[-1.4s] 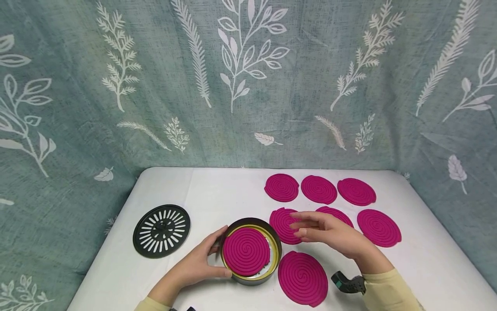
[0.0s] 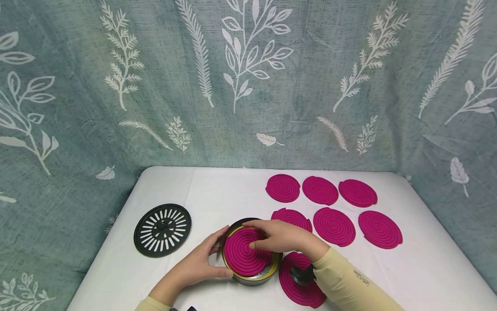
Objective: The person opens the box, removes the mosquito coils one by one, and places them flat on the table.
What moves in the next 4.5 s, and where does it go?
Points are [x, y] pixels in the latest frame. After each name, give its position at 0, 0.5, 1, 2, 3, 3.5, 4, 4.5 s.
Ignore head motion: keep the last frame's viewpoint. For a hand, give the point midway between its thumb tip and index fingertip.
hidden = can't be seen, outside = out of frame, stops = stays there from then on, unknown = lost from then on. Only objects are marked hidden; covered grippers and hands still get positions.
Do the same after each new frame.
magenta spiral mosquito coil: [248, 251] [248, 254] [248, 253] [255, 254] [256, 242] [270, 234] [292, 233] [316, 236]
right hand: [252, 233] [252, 232] [252, 229] [265, 229] [273, 224] [289, 219] [313, 220] [335, 224]

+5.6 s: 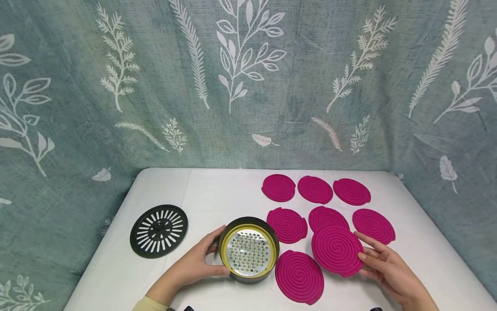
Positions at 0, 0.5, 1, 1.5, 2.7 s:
magenta spiral mosquito coil: [338, 251] [344, 258] [351, 265] [352, 269] [353, 273]
right hand: [359, 240] [363, 246] [371, 252] [372, 257] [383, 259]

